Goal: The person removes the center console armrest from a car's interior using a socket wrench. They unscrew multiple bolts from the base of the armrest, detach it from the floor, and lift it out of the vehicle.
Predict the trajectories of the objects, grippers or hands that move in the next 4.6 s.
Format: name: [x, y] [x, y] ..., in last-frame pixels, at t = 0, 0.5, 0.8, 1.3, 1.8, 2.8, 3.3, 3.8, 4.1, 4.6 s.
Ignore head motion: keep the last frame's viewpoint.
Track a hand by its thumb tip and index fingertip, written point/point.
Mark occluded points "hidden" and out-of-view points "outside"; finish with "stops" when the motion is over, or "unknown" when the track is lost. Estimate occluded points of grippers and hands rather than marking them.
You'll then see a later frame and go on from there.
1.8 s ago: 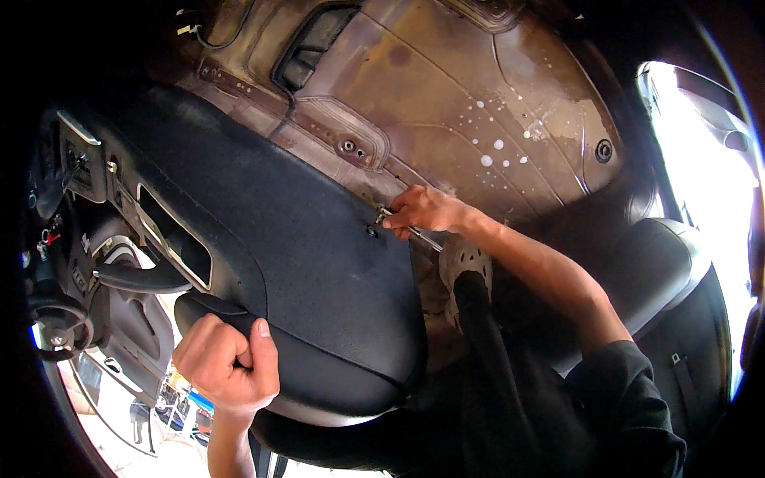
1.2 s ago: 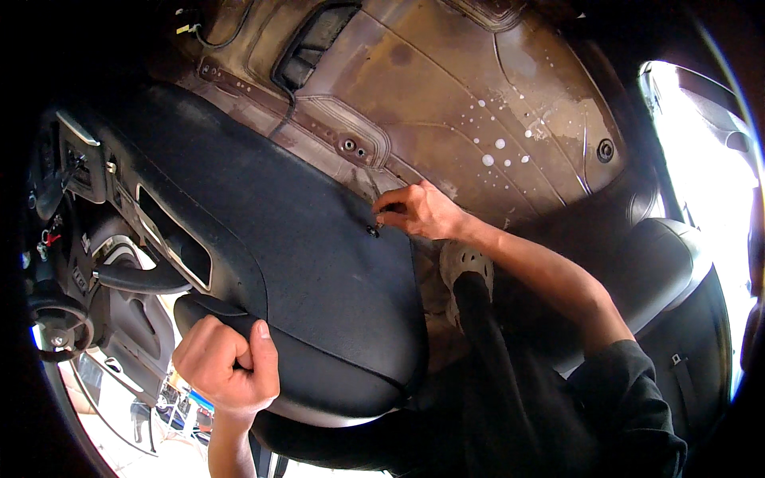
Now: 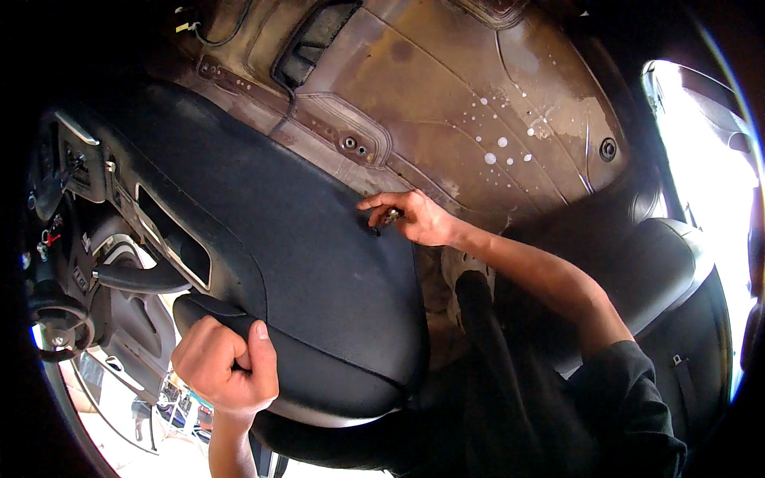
small chrome socket wrench: [393, 216] [442, 212] [436, 207] [437, 216] hidden hidden hidden hidden hidden hidden
left hand: [253, 323]/[240, 361] [255, 321]/[240, 360] [256, 321]/[242, 362] [264, 327]/[245, 365] [269, 326]/[249, 367] [272, 324]/[255, 363] [277, 322]/[261, 351] [278, 319]/[255, 360] [278, 320]/[256, 359] [281, 325]/[262, 348]
right hand: [400, 225]/[367, 204] [383, 233]/[372, 224] [383, 235]/[384, 230] [385, 233]/[370, 226] [383, 234]/[372, 228] [381, 228]/[384, 225] [393, 229]/[396, 226] [389, 227]/[394, 218] [396, 230]/[390, 219] [400, 225]/[390, 214]

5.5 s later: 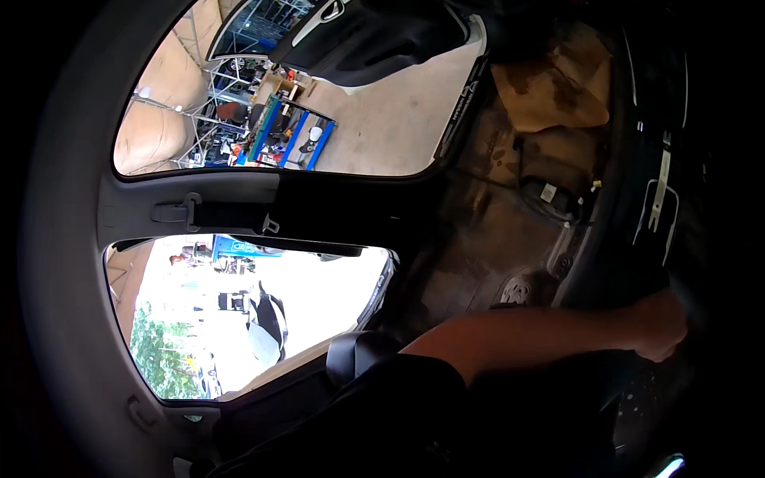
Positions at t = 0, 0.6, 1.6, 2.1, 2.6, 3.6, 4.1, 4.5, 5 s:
small chrome socket wrench: hidden hidden hidden [685, 296] [691, 304] hidden hidden outside outside
black padded armrest lid: [560, 337] [560, 337] [560, 337] [560, 337] [560, 337] [560, 337] [606, 344] [507, 436] [500, 468]
left hand: [667, 348]/[660, 338] [671, 349]/[663, 343] [670, 246]/[675, 297] [535, 187]/[542, 197] [540, 162]/[540, 178] [591, 163]/[587, 181] [586, 158]/[583, 177] [594, 167]/[589, 187] [606, 190]/[598, 207]
right hand: [611, 349]/[614, 344] [618, 357]/[618, 354] [635, 320]/[645, 304] [608, 231]/[638, 234] [611, 248]/[642, 254] [601, 260]/[640, 279] [614, 277]/[651, 278] [476, 471]/[530, 463] outside

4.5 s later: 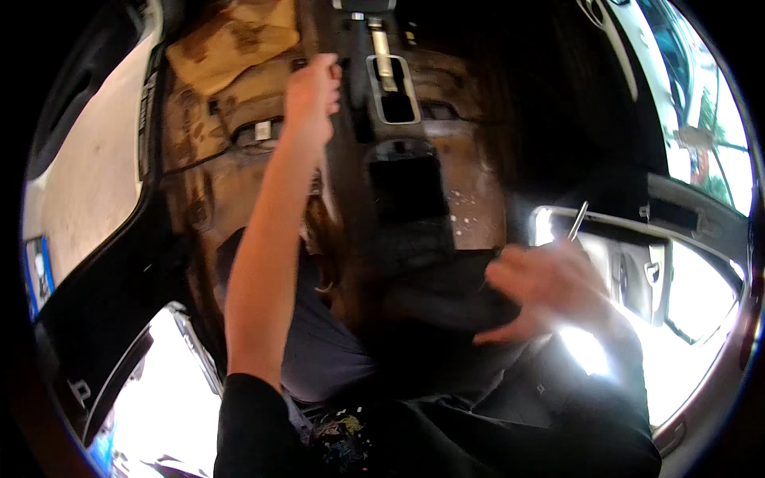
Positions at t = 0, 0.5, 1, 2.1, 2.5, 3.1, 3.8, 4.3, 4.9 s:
small chrome socket wrench: [577, 225] [574, 315] hidden hidden hidden [511, 366] [493, 378] [520, 392] hidden
black padded armrest lid: [448, 305] [474, 324] stops
left hand: [330, 59]/[332, 78] [353, 71]/[351, 88] [365, 92]/[355, 113] [356, 155]/[335, 166] [354, 151]/[330, 159] [326, 316]/[306, 313] [448, 369]/[439, 356] [501, 384]/[496, 366] [454, 433]/[437, 445]
right hand: [485, 335]/[503, 285] [480, 374]/[502, 344] [546, 351]/[550, 316] [451, 238]/[445, 243] [451, 233]/[443, 234] [530, 321]/[515, 320] [494, 387]/[496, 358] [535, 378]/[528, 361] [489, 360]/[491, 359]

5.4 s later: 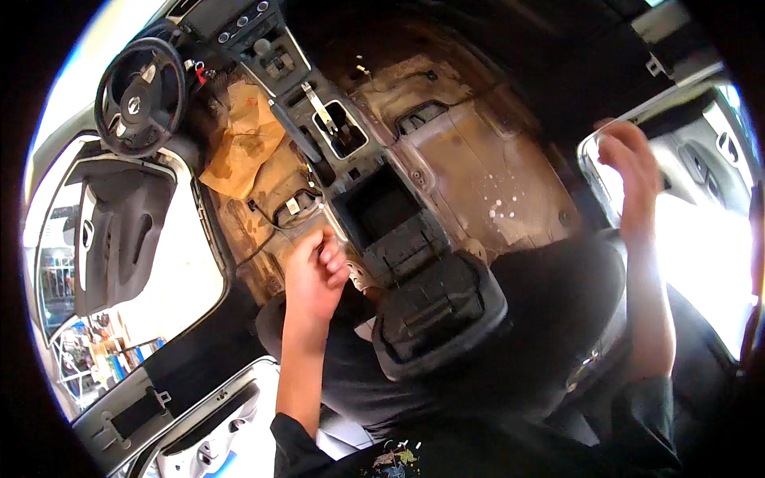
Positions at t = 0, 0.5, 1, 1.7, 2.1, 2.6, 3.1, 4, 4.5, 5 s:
metal trim pry tool: [320, 110] [326, 93] [377, 114] [490, 175] [507, 200] [507, 233] [504, 228] [495, 220] [486, 208] [485, 215]
left hand: [328, 225]/[338, 232] [346, 189]/[344, 214] [365, 170]/[359, 197] [363, 187]/[358, 210] [321, 178]/[326, 192] [318, 170]/[319, 180] [326, 170]/[324, 182] stops
right hand: [621, 147]/[610, 134] [345, 117]/[353, 109] [368, 100]/[377, 101] [497, 184]/[500, 182] [518, 208]/[515, 212] [521, 249]/[512, 249] [524, 247]/[516, 239] [517, 235]/[519, 230] [504, 217]/[505, 207] [505, 227]/[508, 214]

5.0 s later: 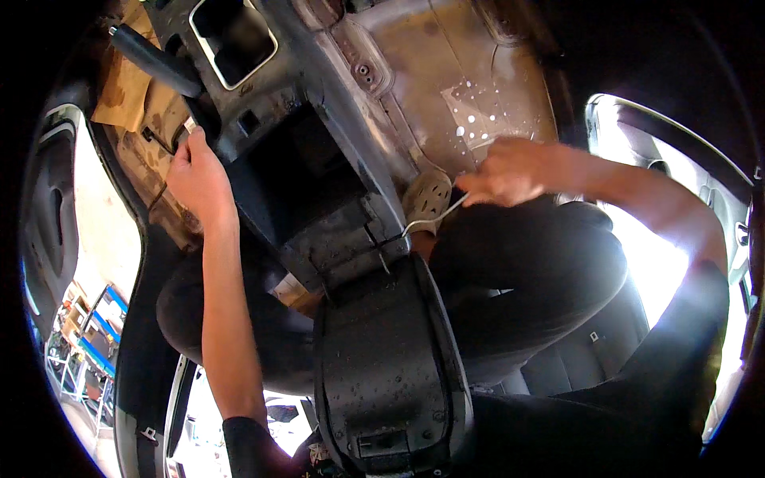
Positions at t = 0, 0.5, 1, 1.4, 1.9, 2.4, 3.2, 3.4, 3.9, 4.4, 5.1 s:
metal trim pry tool: [452, 208] [456, 216] [456, 249] [451, 260] [446, 265] [440, 271] [477, 198] [509, 149] [567, 200] [394, 329] [362, 302]
left hand: [196, 128]/[202, 136] [197, 126]/[203, 138] [200, 122]/[202, 132] [197, 121]/[202, 131] [195, 122]/[200, 134] [196, 121]/[201, 134] [206, 109]/[209, 122] [201, 118]/[206, 132] [194, 130]/[208, 137] [318, 250]/[334, 259] [351, 230]/[354, 229]
right hand: [472, 205]/[479, 182] [473, 219]/[487, 197] [475, 262]/[498, 257] [465, 274]/[488, 272] [459, 279]/[481, 283] [447, 285]/[465, 291] [523, 199]/[544, 181] [553, 177]/[552, 164] [561, 256]/[538, 232] [397, 294]/[390, 307] [343, 259]/[345, 283]

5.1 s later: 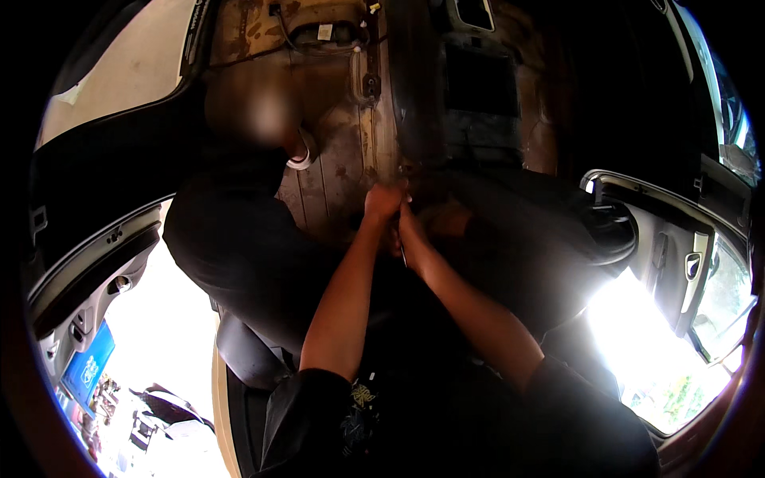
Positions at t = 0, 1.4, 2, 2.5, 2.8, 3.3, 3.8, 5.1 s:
metal trim pry tool: [402, 249] [353, 215] [345, 211] [347, 215] [347, 211] [334, 162] [340, 176] [395, 120]
left hand: [410, 184]/[402, 192] [390, 179]/[387, 182] [388, 175]/[385, 176] [389, 181]/[385, 182] [389, 177]/[386, 179] [393, 164]/[387, 167] [399, 162]/[394, 168] [401, 127]/[381, 121]
right hand: [408, 195]/[393, 223] [365, 206]/[363, 202] [351, 202]/[347, 196] [350, 205]/[349, 204] [351, 205]/[349, 199] [336, 160]/[338, 161] [337, 170]/[340, 171] [352, 130]/[349, 130]

